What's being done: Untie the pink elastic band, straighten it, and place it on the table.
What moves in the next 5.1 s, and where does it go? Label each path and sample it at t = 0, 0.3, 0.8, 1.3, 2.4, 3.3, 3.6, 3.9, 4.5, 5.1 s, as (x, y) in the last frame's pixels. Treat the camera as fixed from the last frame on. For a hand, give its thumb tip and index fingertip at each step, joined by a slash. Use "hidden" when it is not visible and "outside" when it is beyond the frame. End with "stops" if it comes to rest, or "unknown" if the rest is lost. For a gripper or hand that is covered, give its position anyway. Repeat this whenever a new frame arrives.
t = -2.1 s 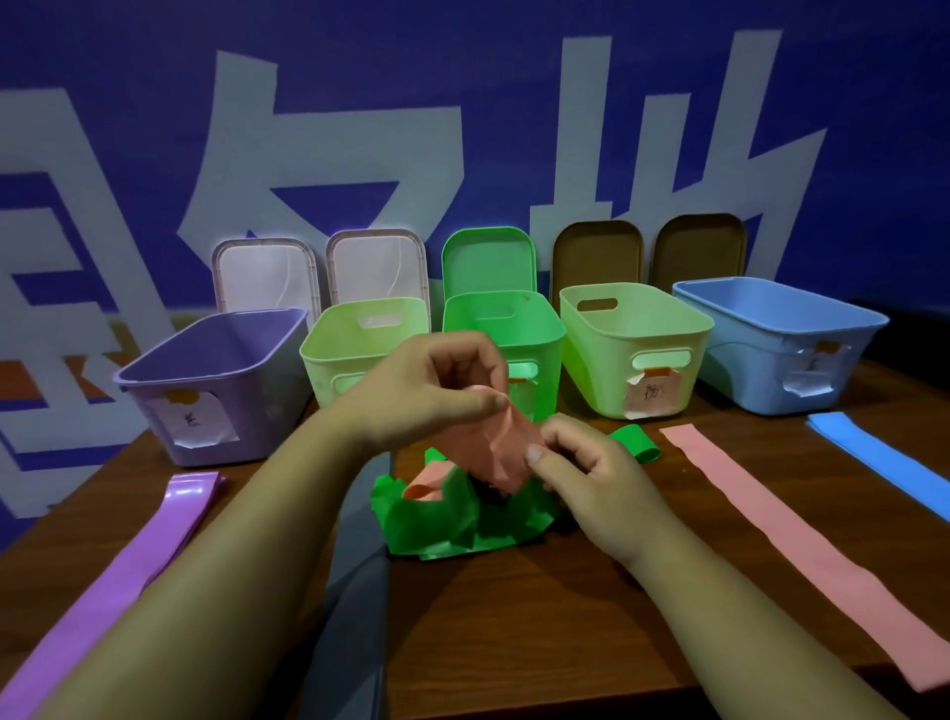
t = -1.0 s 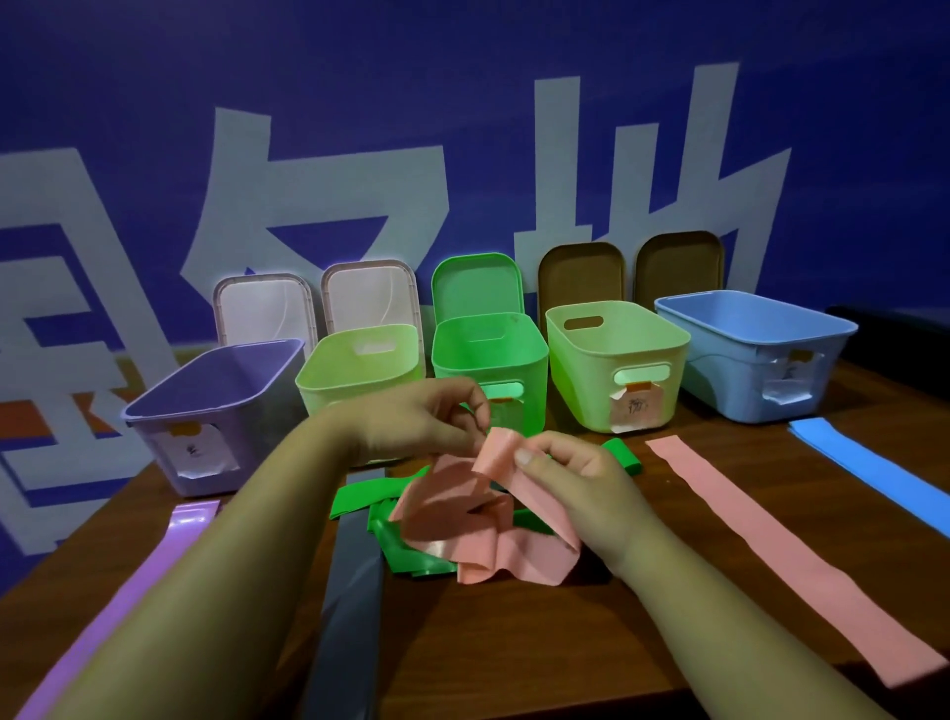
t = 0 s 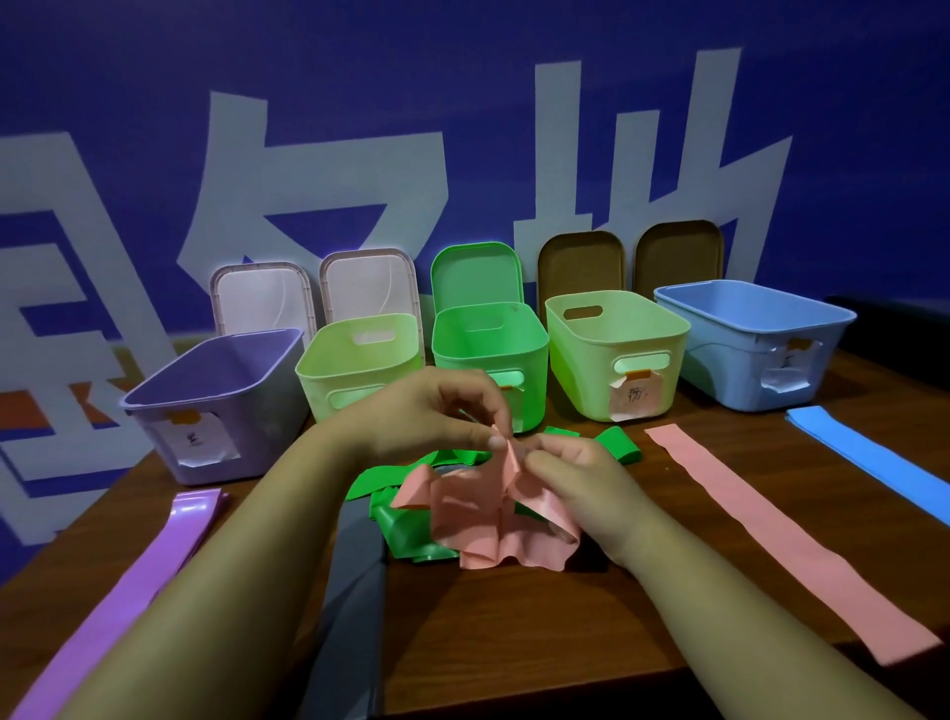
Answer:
pink elastic band: (502, 517) (513, 408) (518, 342) (580, 368) (760, 523) (757, 531) (756, 530) (764, 531) (768, 524) (768, 524)
pink elastic band: (416, 488) (416, 488) (416, 488) (416, 488) (416, 488) (416, 488) (416, 488) (416, 488) (416, 488) (470, 499)
left hand: (500, 438)/(504, 429) (497, 280)/(495, 274) (493, 171)/(493, 171) (516, 231)/(529, 214) (676, 382)/(682, 377) (660, 417)/(664, 409) (659, 424)/(657, 402) (675, 414)/(666, 394) (511, 446)/(510, 450) (462, 490)/(469, 482)
right hand: (514, 445)/(500, 460) (546, 407)/(513, 424) (527, 443)/(513, 430) (626, 464)/(607, 454) (848, 585)/(834, 547) (849, 591)/(843, 553) (858, 593)/(853, 557) (873, 583)/(884, 548) (615, 484)/(618, 497) (497, 484)/(494, 495)

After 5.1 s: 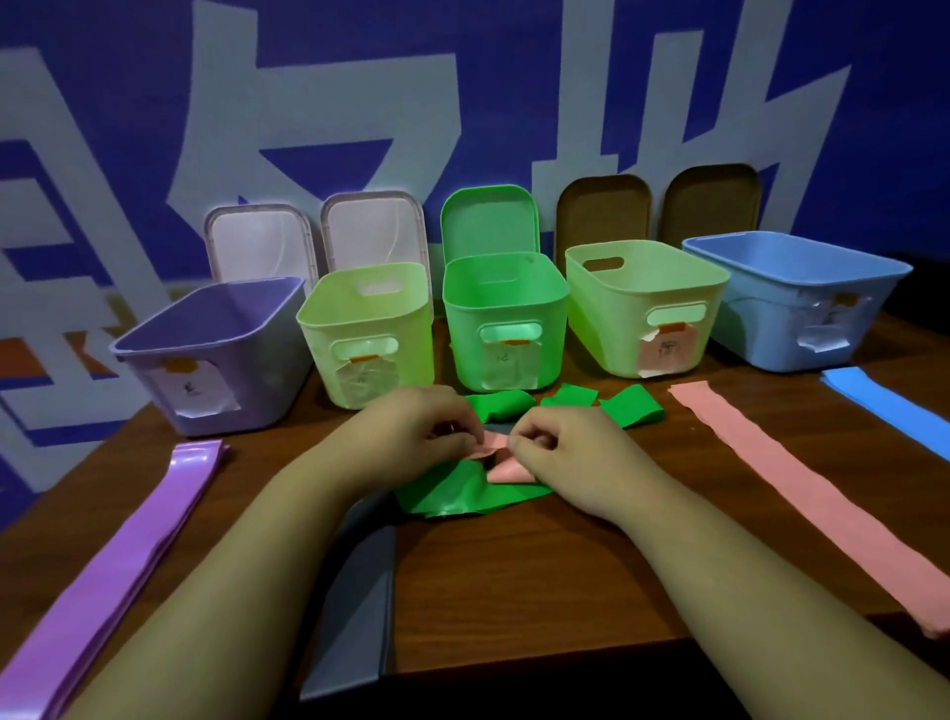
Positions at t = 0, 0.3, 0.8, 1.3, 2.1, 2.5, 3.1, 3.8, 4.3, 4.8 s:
pink elastic band: (497, 453) (498, 457) (500, 442) (488, 407) (504, 461) (530, 452) (547, 445) (547, 316) (565, 262) (568, 275)
left hand: (475, 446)/(482, 438) (468, 446)/(477, 439) (490, 402)/(493, 400) (502, 342)/(507, 348) (486, 415)/(496, 417) (540, 439)/(560, 415) (547, 396)/(552, 388) (544, 132)/(572, 120) (550, 43)/(571, 45) (562, 60)/(573, 36)
right hand: (513, 440)/(509, 451) (510, 436)/(506, 449) (493, 429)/(498, 457) (526, 409)/(537, 435) (595, 380)/(590, 411) (603, 364)/(588, 394) (603, 361)/(589, 385) (563, 364)/(527, 375) (537, 389)/(532, 364) (560, 399)/(551, 399)

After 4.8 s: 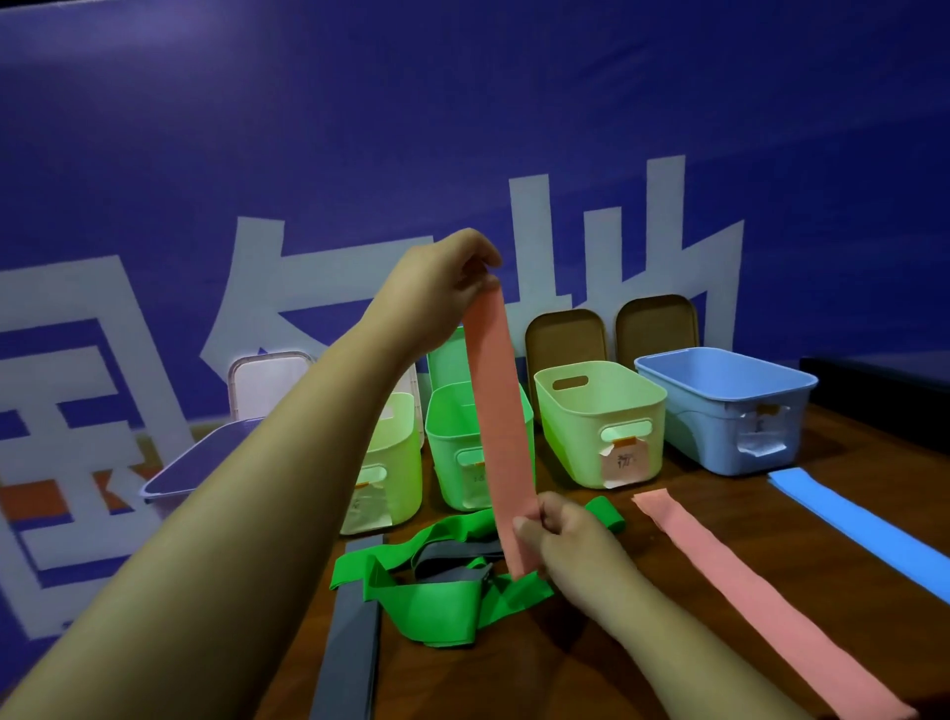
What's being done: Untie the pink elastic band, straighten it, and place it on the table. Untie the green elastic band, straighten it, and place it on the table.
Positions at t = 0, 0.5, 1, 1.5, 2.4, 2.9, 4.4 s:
pink elastic band: (500, 423) (660, 506) (752, 581) (761, 603) (768, 610) (727, 580) (727, 580)
gray elastic band: (453, 558) (453, 558) (453, 558) (453, 558) (453, 558) (453, 558) (454, 532)
left hand: (486, 275)/(493, 260) (579, 363)/(577, 357) (648, 441)/(654, 438) (649, 475)/(656, 474) (673, 479)/(657, 472) (506, 545)/(503, 538) (462, 493)/(463, 499)
right hand: (518, 518)/(511, 519) (710, 603)/(702, 553) (828, 678)/(810, 609) (839, 677)/(818, 616) (821, 661)/(814, 617) (595, 587)/(601, 594) (540, 546)/(550, 499)

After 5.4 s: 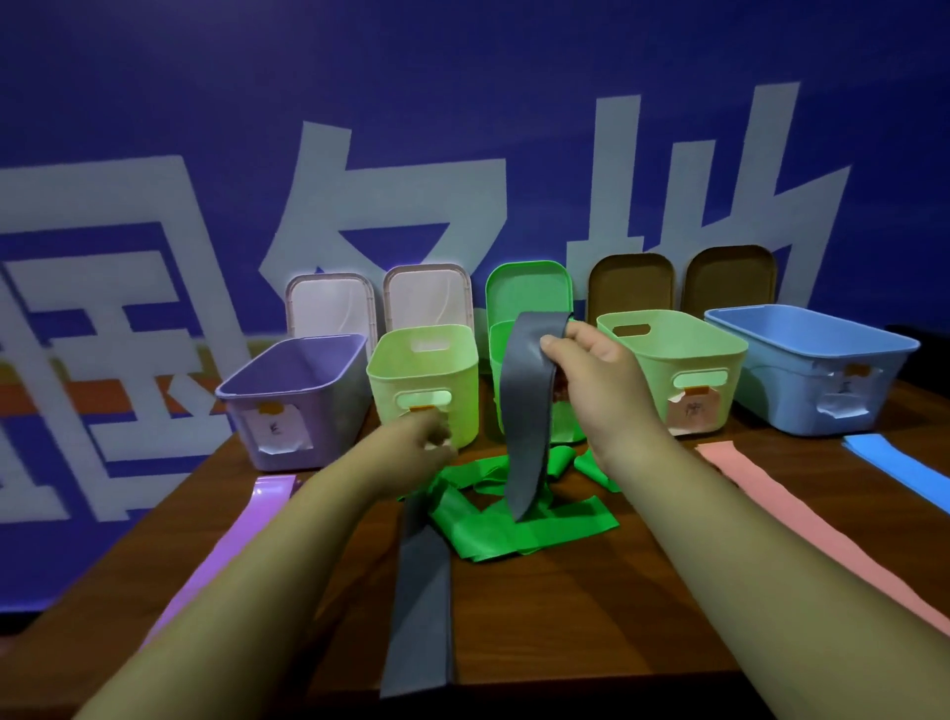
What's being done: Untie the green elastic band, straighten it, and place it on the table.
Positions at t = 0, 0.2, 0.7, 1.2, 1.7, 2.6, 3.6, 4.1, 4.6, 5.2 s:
gray elastic band: (528, 413) (545, 409) (590, 451) (590, 451) (516, 428) (425, 541) (429, 558) (425, 561) (411, 551) (401, 603)
bunch of green elastic bands: (497, 520) (497, 520) (506, 503) (550, 507) stops
left hand: (457, 450)/(451, 442) (451, 484)/(436, 466) (481, 461)/(475, 464) (519, 419)/(536, 387) (521, 470)/(531, 458) (429, 633)/(396, 564) (438, 633)/(391, 561) (430, 706)/(417, 629) (393, 670)/(395, 641) (464, 518)/(461, 524)
right hand: (545, 342)/(533, 349) (553, 331)/(542, 345) (575, 352)/(562, 363) (605, 370)/(597, 369) (535, 310)/(525, 299) (427, 447)/(430, 452) (429, 474)/(452, 447) (449, 487)/(443, 480) (439, 494)/(426, 501) (525, 422)/(508, 431)

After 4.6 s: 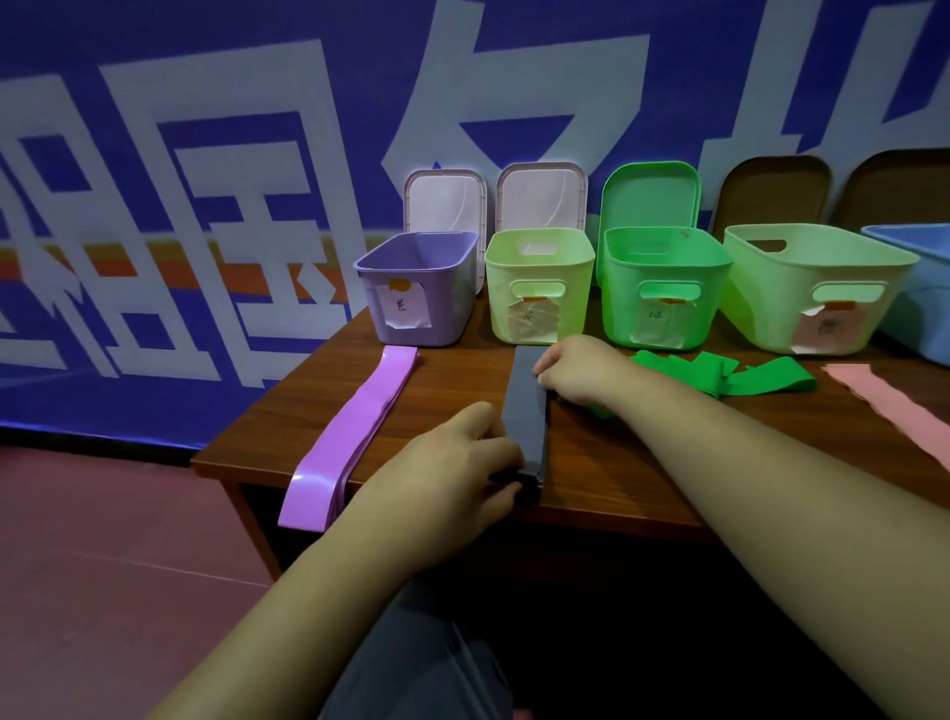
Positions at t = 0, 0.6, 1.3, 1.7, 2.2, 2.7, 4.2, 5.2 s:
gray elastic band: (525, 413) (528, 449) stops
green elastic band: (764, 377) (764, 377) (764, 377) (684, 321) (700, 343) (707, 327) (707, 340) (689, 365)
bunch of green elastic bands: (683, 374) (683, 374) (664, 369) (649, 377) (655, 386) (657, 361) (556, 377) (590, 376)
left hand: (522, 483)/(521, 465) (589, 378)/(583, 386) (638, 345)/(645, 342) (607, 315)/(629, 302) (644, 394)/(642, 341) (636, 356)/(644, 337) (618, 361)/(587, 369) (639, 320)/(660, 316)
right hand: (549, 374)/(535, 380) (647, 311)/(628, 318) (694, 328)/(682, 352) (685, 358)/(680, 344) (718, 334)/(706, 344) (725, 316)/(709, 321) (711, 354)/(691, 328) (687, 320)/(663, 337)

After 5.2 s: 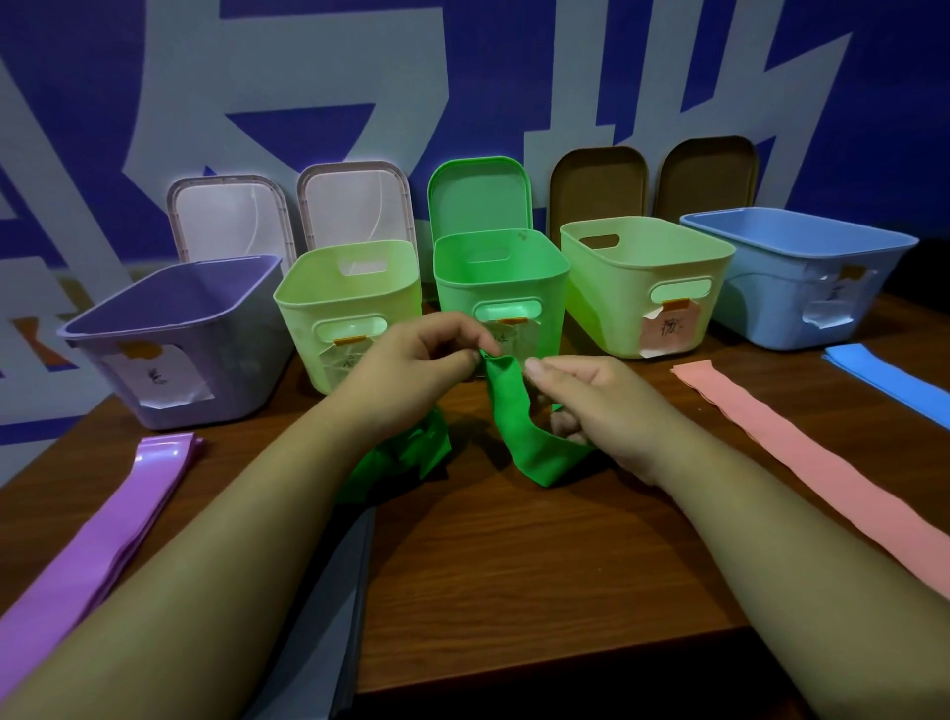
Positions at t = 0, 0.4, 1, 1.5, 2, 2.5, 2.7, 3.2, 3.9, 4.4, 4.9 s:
green elastic band: (527, 438) (520, 442) (531, 454) (527, 453) (525, 462) (529, 461) (529, 462) (527, 463) (530, 463) (530, 459) (505, 415)
left hand: (473, 359)/(495, 353) (492, 368)/(507, 360) (504, 371)/(518, 342) (499, 370)/(516, 344) (502, 367)/(503, 364) (499, 375)/(511, 359) (503, 368)/(510, 365) (502, 380)/(509, 368) (495, 385)/(509, 373) (484, 388)/(510, 399) (490, 399)/(476, 384)
right hand: (524, 359)/(503, 379) (515, 382)/(505, 409) (515, 383)/(514, 401) (518, 392)/(513, 407) (510, 401)/(511, 416) (511, 403)/(514, 423) (509, 404)/(509, 420) (506, 411)/(506, 428) (517, 384)/(527, 432) (520, 391)/(517, 419) (524, 387)/(525, 408)

